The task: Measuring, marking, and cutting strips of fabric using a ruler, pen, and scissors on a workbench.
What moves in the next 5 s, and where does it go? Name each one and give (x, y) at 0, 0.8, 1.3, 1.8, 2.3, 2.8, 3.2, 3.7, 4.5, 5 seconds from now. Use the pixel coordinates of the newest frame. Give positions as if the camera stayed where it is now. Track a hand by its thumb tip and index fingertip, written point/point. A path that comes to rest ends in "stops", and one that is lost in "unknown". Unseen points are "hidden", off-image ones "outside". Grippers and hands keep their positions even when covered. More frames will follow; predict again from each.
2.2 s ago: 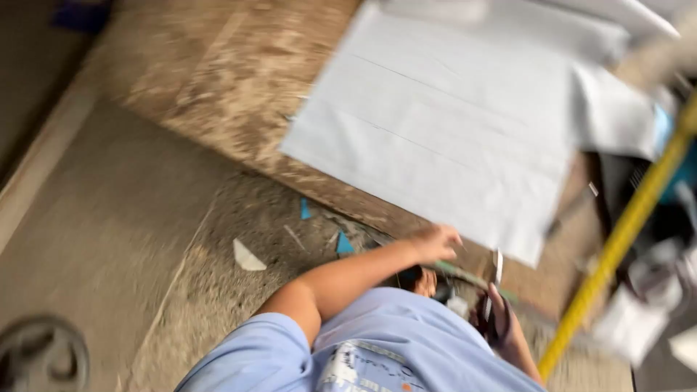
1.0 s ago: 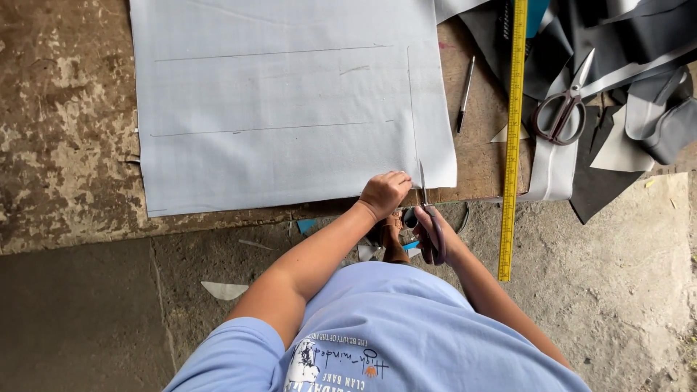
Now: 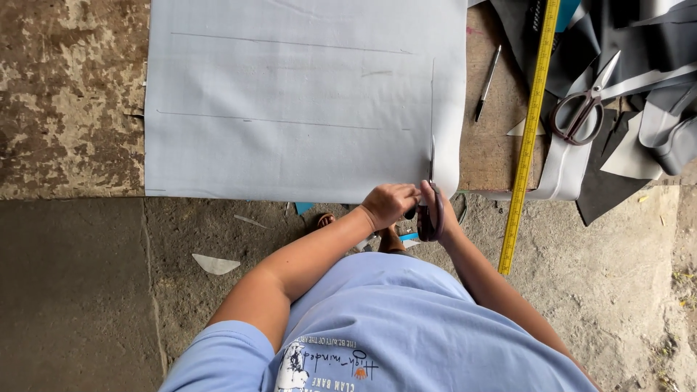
large dark-handled scissors: (430, 194) (433, 170) (438, 150) (436, 148) (436, 148) (440, 149) (454, 149) (481, 124) (468, 132) (435, 131)
large light gray fabric sheet: (305, 87) (319, 76) (321, 73) (329, 64) (329, 64) (329, 64) (329, 64) (331, 73) (338, 78) (346, 69)
left hand: (416, 197)/(414, 203) (415, 221)/(407, 226) (406, 237)/(405, 236) (423, 252)/(424, 250) (376, 379)/(381, 360) (388, 351)/(334, 316) (408, 128)/(406, 123) (418, 139)/(415, 140) (416, 162)/(418, 165) (423, 172)/(426, 167)
right hand: (424, 179)/(421, 193) (422, 157)/(423, 169) (423, 127)/(424, 142) (428, 130)/(426, 147) (431, 130)/(428, 149) (436, 131)/(430, 153) (450, 133)/(442, 153) (467, 123)/(475, 138) (461, 144)/(463, 146) (425, 143)/(427, 144)

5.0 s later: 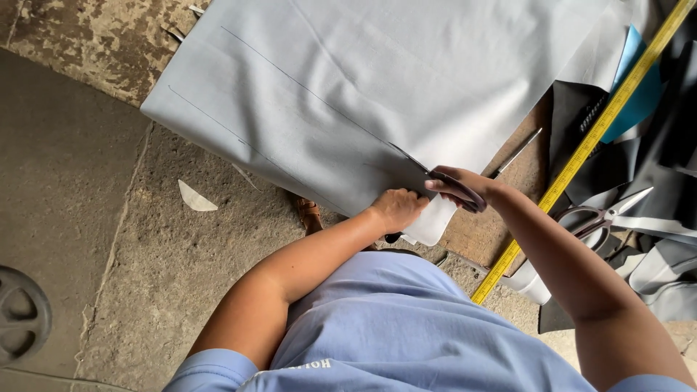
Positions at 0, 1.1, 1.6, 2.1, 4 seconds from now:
large dark-handled scissors: (441, 180) (378, 152) (354, 138) (310, 108) (208, 4)
large light gray fabric sheet: (387, 82) (410, 70) (410, 49) (405, 46) (486, 107)
left hand: (416, 209)/(420, 206) (415, 230)/(422, 227) (410, 234)/(417, 230) (416, 245)/(405, 239) (355, 212)/(370, 222)
right hand: (425, 185)/(428, 187) (361, 158)/(372, 158) (337, 140)/(350, 147) (291, 113)/(317, 117) (189, 5)/(219, 21)

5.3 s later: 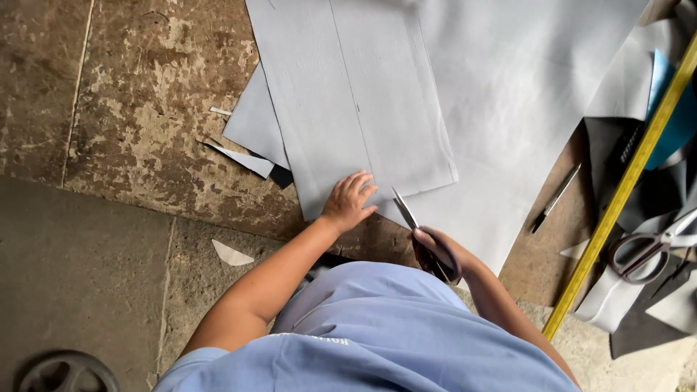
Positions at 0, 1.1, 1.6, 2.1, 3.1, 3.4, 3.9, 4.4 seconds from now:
large dark-handled scissors: (425, 240) (345, 282) (342, 284) (333, 273) (324, 240) (322, 226) (308, 214) (301, 179)
gray fabric strip with black backing: (310, 103) (276, 162) (270, 164) (264, 167) (260, 169) (255, 164) (235, 171) (218, 174)
gray fabric strip with black backing: (397, 93) (357, 161) (352, 162) (346, 167) (334, 161) (327, 154) (308, 161) (296, 169)
left hand: (374, 207)/(374, 188) (324, 249)/(321, 255) (319, 252)/(316, 258) (313, 265)/(309, 271) (301, 282)/(298, 283) (296, 289)/(294, 289) (275, 300)/(275, 297) (244, 308)/(246, 303)
right hand: (409, 232)/(407, 247) (332, 279)/(339, 280) (330, 275)/(336, 279) (319, 261)/(324, 270) (311, 227)/(323, 244) (308, 214)/(320, 230) (292, 199)/(305, 214) (283, 163)/(296, 181)

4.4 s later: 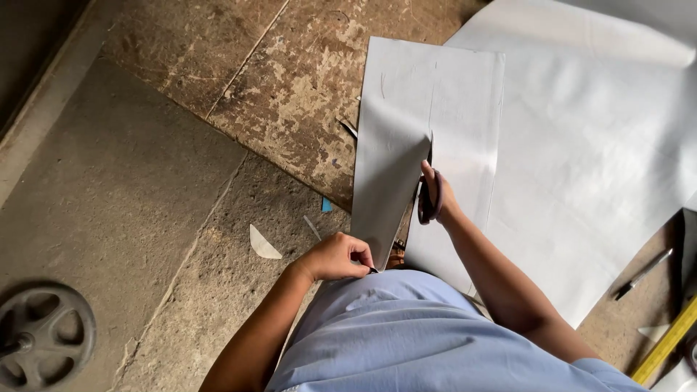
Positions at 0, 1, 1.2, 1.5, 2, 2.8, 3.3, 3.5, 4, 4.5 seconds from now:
large dark-handled scissors: (429, 181) (442, 126) (438, 122) (443, 105) (451, 86) (404, 161) (398, 179) (419, 176) (471, 168) (493, 194)
gray fabric strip with black backing: (392, 147) (395, 138) (396, 135) (400, 132) (410, 115) (346, 189) (365, 185) (366, 194) (387, 223) (400, 224)
left hand: (366, 272)/(367, 269) (362, 269)/(365, 267) (359, 268)/(363, 266) (355, 265)/(359, 263) (357, 277)/(362, 272) (295, 157)/(298, 154) (324, 153)/(328, 153) (325, 163)/(355, 150) (375, 222)/(363, 206) (378, 211)/(370, 206)
right hand: (423, 162)/(418, 183) (434, 103)/(432, 131) (429, 107)/(431, 110) (434, 107)/(437, 84) (443, 60)/(442, 90) (383, 199)/(385, 153) (374, 194)/(383, 167) (393, 211)/(386, 174) (422, 196)/(443, 161) (427, 210)/(469, 172)

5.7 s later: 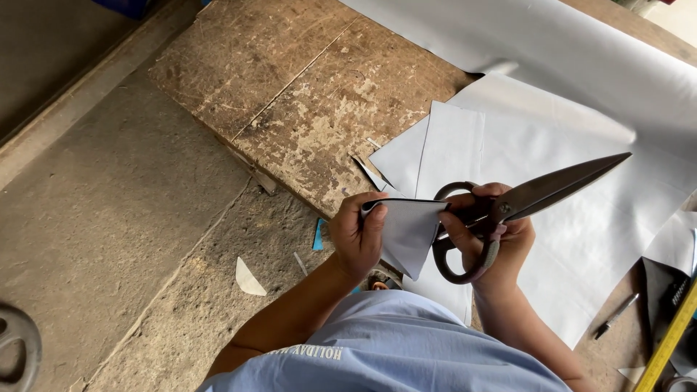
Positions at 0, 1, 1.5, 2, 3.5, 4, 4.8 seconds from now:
large dark-handled scissors: (506, 210) (491, 218) (448, 245) (435, 246) (495, 222) (460, 221) (498, 217)
gray fabric strip with black backing: (408, 231) (401, 221) (392, 243) (394, 281) (452, 213) (420, 221) (406, 238)
left hand: (379, 209)/(381, 201) (389, 178)/(393, 173) (416, 208)/(416, 207) (412, 282)/(415, 285) (440, 213)/(451, 185) (429, 208)/(428, 198) (405, 194)/(413, 192)
right hand: (439, 215)/(476, 195) (433, 226)/(463, 205) (429, 261)/(447, 231) (421, 236)/(416, 240) (448, 224)/(455, 202) (415, 229)/(438, 213) (444, 217)/(480, 196)

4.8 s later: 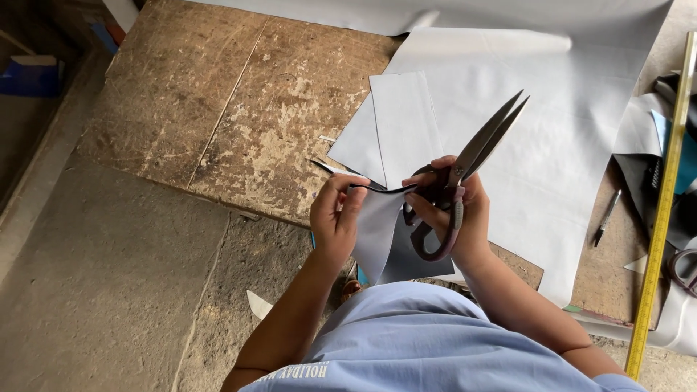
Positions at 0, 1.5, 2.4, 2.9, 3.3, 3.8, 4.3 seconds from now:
large dark-handled scissors: (455, 181) (451, 191) (419, 224) (501, 220) (548, 229) (516, 221) (408, 219)
gray fabric strip with black backing: (381, 229) (378, 228) (370, 245) (342, 162) (323, 106) stops
gray fabric strip with black backing: (408, 147) (408, 147) (408, 147) (408, 147) (416, 170) (426, 206) (310, 263)
left hand: (359, 191)/(367, 186) (345, 191)/(344, 180) (376, 192)/(378, 195) unknown
right hand: (406, 199)/(432, 167) (403, 199)/(431, 178) (404, 241)/(416, 209) (476, 225)/(500, 210) (519, 232)/(547, 221) (500, 232)/(496, 207) (409, 252)/(381, 215)

